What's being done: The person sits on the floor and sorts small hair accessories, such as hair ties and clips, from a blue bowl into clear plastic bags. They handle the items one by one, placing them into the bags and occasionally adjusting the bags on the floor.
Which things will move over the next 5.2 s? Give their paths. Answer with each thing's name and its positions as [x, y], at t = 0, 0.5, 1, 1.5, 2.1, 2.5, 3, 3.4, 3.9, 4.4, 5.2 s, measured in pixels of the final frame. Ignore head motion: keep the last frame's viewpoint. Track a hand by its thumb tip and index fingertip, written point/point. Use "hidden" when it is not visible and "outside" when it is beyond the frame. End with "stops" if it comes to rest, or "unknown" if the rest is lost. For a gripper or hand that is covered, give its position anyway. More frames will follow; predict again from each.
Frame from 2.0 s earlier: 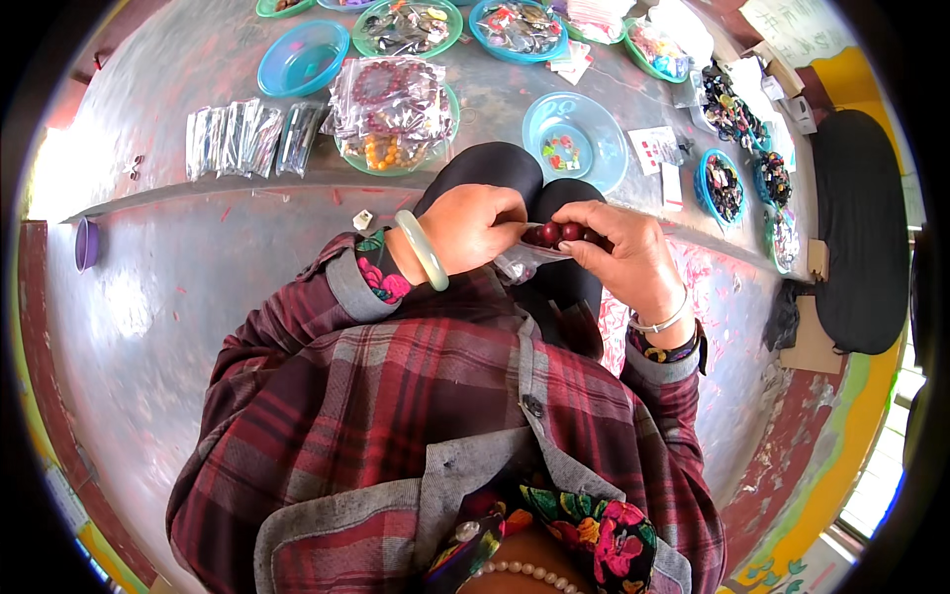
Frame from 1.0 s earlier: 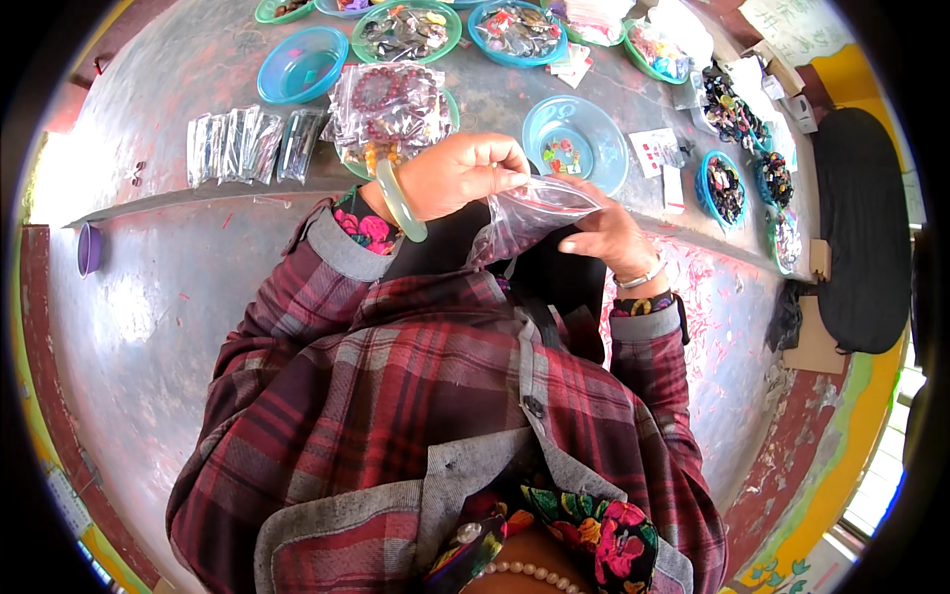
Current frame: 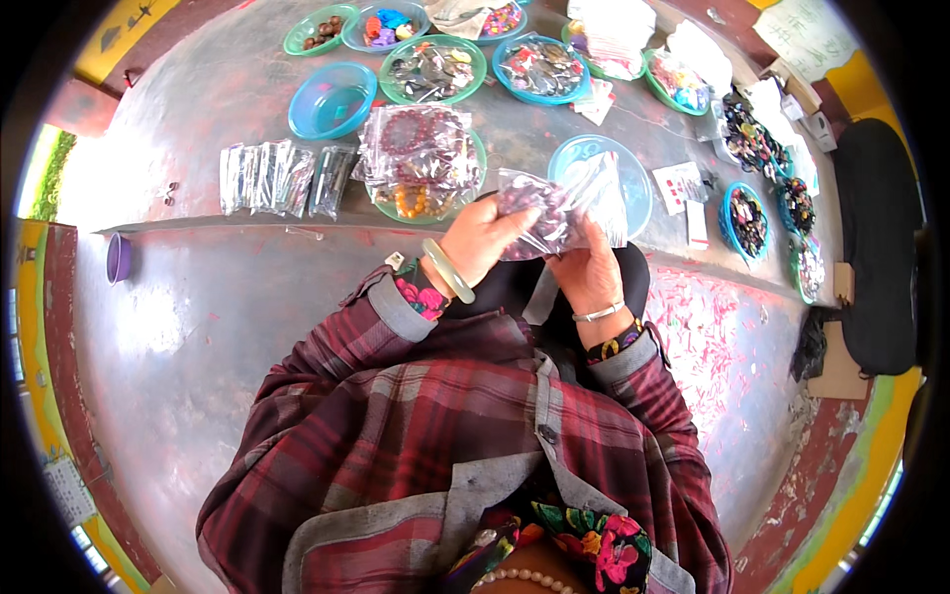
clear plastic bag of dark red beads: [558, 211] [556, 207] [524, 221] [506, 216] [498, 222] [489, 221] [466, 212] [409, 155] [397, 149] [404, 147] [419, 145]
left hand: [533, 209]/[546, 202] [542, 206]/[549, 185] [505, 213]/[512, 182] [469, 208]/[481, 192] [480, 213]/[493, 189] [452, 196]/[469, 185] [427, 207]/[454, 190] [400, 187]/[412, 174] [406, 172]/[412, 171] [402, 194]/[420, 197] [471, 232]/[474, 219]
right hand: [590, 217]/[570, 200] [617, 215]/[587, 192] [601, 220]/[563, 199] [560, 214]/[547, 196] [561, 218]/[523, 196] [535, 224]/[526, 206] [501, 162]/[510, 175] [430, 111]/[437, 112] [402, 122]/[402, 103] [416, 165]/[402, 126] unknown

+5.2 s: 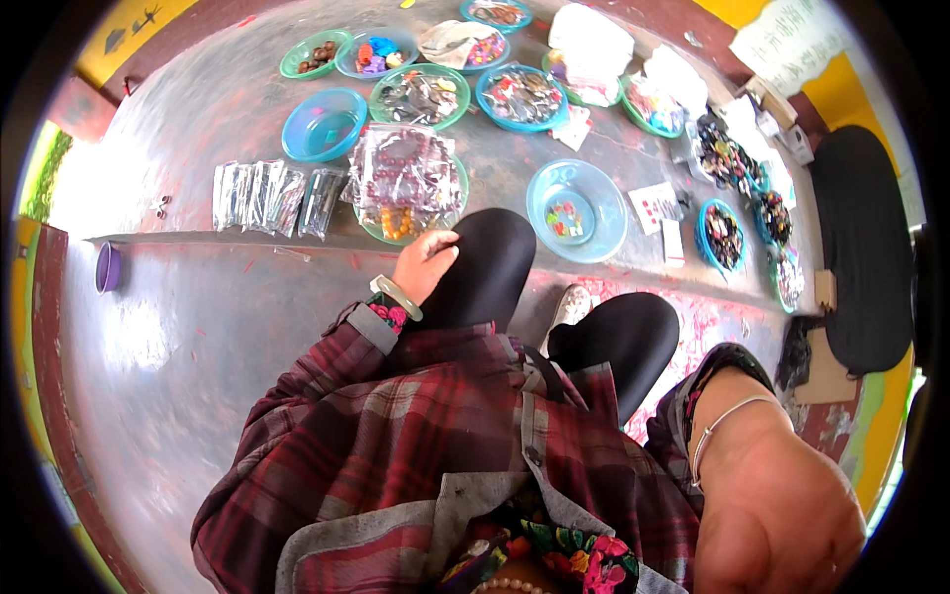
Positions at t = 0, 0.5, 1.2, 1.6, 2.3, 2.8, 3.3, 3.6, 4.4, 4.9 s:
translucent pale blue bowl with flower print: [576, 211] [576, 211] [576, 211] [616, 216] [624, 262] [596, 272] [649, 243] [618, 237] [622, 265] [620, 235]
left hand: [454, 251]/[457, 239] [490, 246]/[491, 230] [515, 266]/[529, 248] [537, 240]/[546, 226] [554, 172]/[595, 200] [558, 175]/[599, 208] [554, 182]/[564, 201] [576, 235]/[579, 230] [547, 265]/[600, 235] [511, 134]/[507, 143]

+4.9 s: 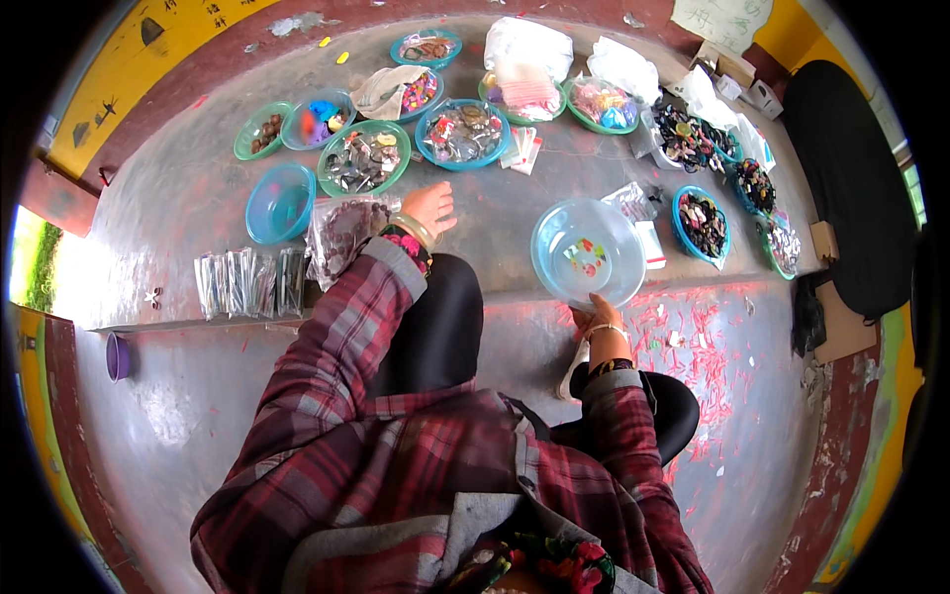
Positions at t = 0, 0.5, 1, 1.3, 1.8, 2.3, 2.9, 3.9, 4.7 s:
blue bowl of wrapped hair ties: [462, 134] [464, 136] [463, 143] [480, 186] [506, 238] stops
red hair accessory in clear wrapper: [442, 131] [442, 131] [442, 135] [458, 171] [490, 211] [490, 211] [479, 211] [513, 175] [532, 185]
left hand: [447, 182]/[450, 189] [458, 168]/[459, 178] [452, 170]/[458, 176] [454, 213]/[455, 216] [460, 255]/[460, 260] [452, 227]/[444, 235] [448, 182]/[447, 174] [496, 164]/[508, 167] [511, 170]/[522, 169]
right hand: [593, 291]/[588, 296] [586, 290]/[581, 294] [604, 287]/[595, 294] [597, 289]/[590, 291] [603, 291]/[596, 291] [553, 259]/[553, 263] [496, 219]/[487, 211] [534, 194]/[527, 196] [562, 195]/[556, 200]

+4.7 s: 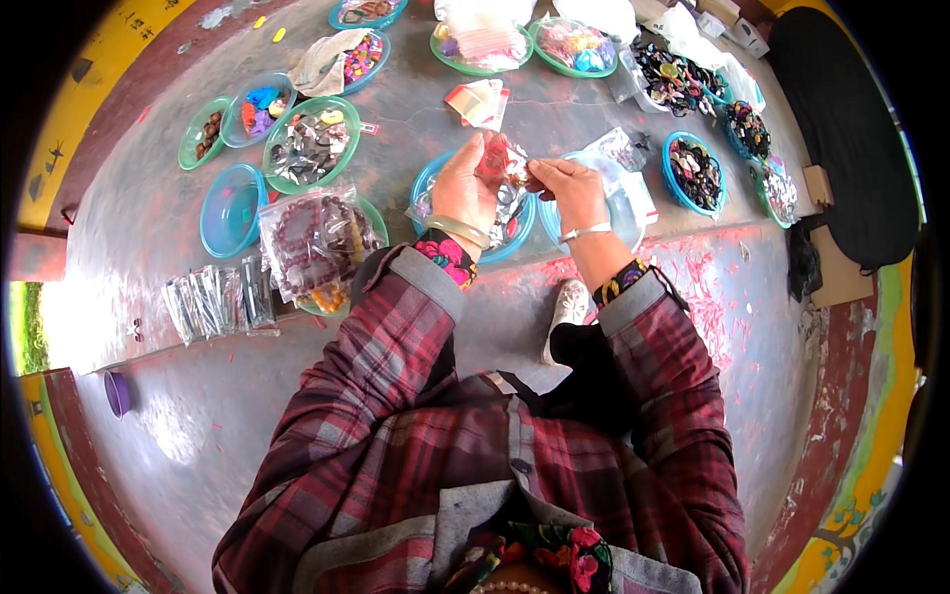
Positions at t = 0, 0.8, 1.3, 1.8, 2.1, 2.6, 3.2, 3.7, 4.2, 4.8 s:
red hair accessory in clear wrapper: [500, 162] [580, 206] stops
black hair tie in clear wrapper: hidden [503, 194] [503, 194] [498, 199] [509, 159] [508, 160] [516, 177] [547, 187] [595, 168] [589, 197]
left hand: [473, 140]/[487, 136] [408, 137]/[428, 141] [422, 138]/[441, 146] [430, 140]/[448, 146] [431, 140]/[446, 145] [490, 147]/[499, 150] [513, 157]/[508, 152] [487, 136]/[489, 152] [491, 138]/[490, 158] [422, 125]/[428, 130]
right hand: [539, 163]/[532, 168] [578, 192]/[577, 201] [513, 191]/[524, 177] [502, 197]/[519, 188] [522, 157]/[524, 158] [526, 155]/[524, 157] [535, 169]/[533, 174] [558, 176]/[557, 184] [603, 163]/[606, 170] [585, 196]/[589, 209]

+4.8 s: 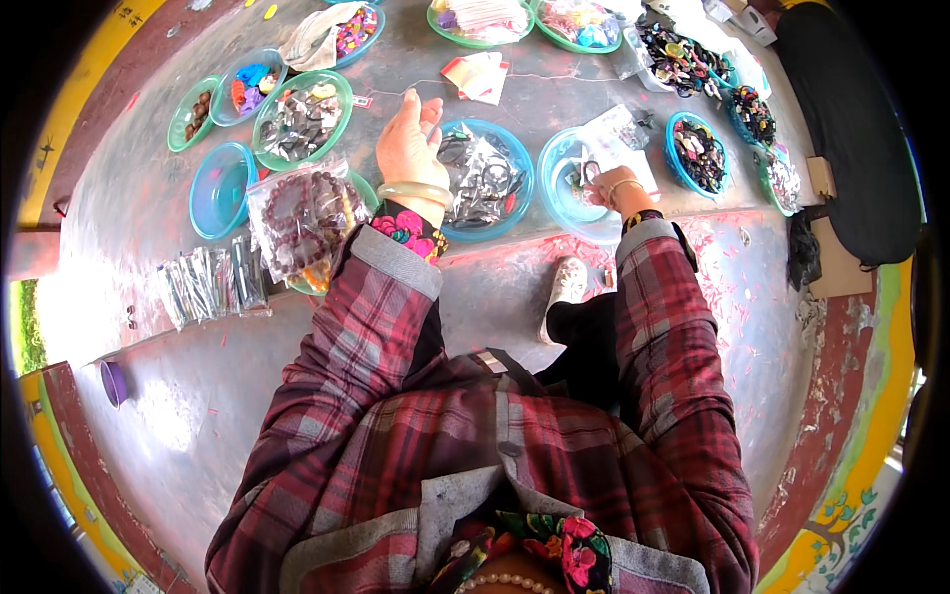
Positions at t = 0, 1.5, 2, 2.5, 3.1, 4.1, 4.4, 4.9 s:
black hair tie with red ornament: [508, 202] [504, 137] [500, 141] [496, 153] [518, 137] [582, 207] [597, 193] [582, 188]
left hand: [417, 97]/[423, 102] [501, 120]/[513, 122] [510, 129]/[517, 128] [466, 99]/[483, 106] [510, 141]/[527, 151] [394, 158]/[400, 185] [369, 162]/[380, 181] [396, 152]/[407, 151]
right hand: [586, 173]/[590, 186] [526, 152]/[525, 157] [507, 163]/[507, 168] [513, 166]/[514, 171] [538, 141]/[536, 140] [602, 208]/[600, 210] [612, 200]/[608, 203] [517, 172]/[524, 184]

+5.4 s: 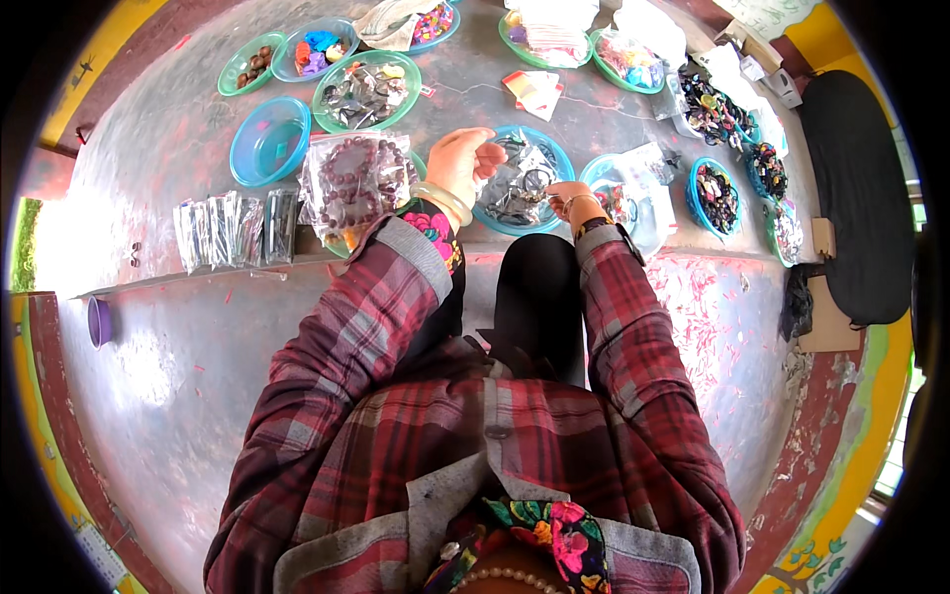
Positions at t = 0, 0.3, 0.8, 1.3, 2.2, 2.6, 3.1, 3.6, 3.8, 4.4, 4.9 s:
black hair tie with silver beads: [537, 199] [537, 199] [538, 198] [526, 148] [517, 163] [513, 163] [518, 149] [549, 136] [544, 133] [646, 198] [628, 204]
left hand: [481, 132]/[490, 135] [487, 135]/[496, 138] [487, 137]/[495, 140] [529, 143]/[543, 144] [512, 131]/[529, 142] [471, 110]/[493, 117] [523, 143]/[535, 150] [531, 149]/[545, 162] [529, 147]/[538, 161] [536, 171]/[531, 186] [510, 149]/[515, 150]
right hand: [548, 187]/[548, 196] [550, 183]/[552, 194] [537, 188]/[544, 194] [542, 155]/[539, 153] [531, 185]/[524, 195] [538, 184]/[532, 201] [539, 178]/[531, 186] [557, 164]/[548, 170] [570, 165]/[561, 166] [658, 192]/[657, 193] [624, 214]/[618, 214]

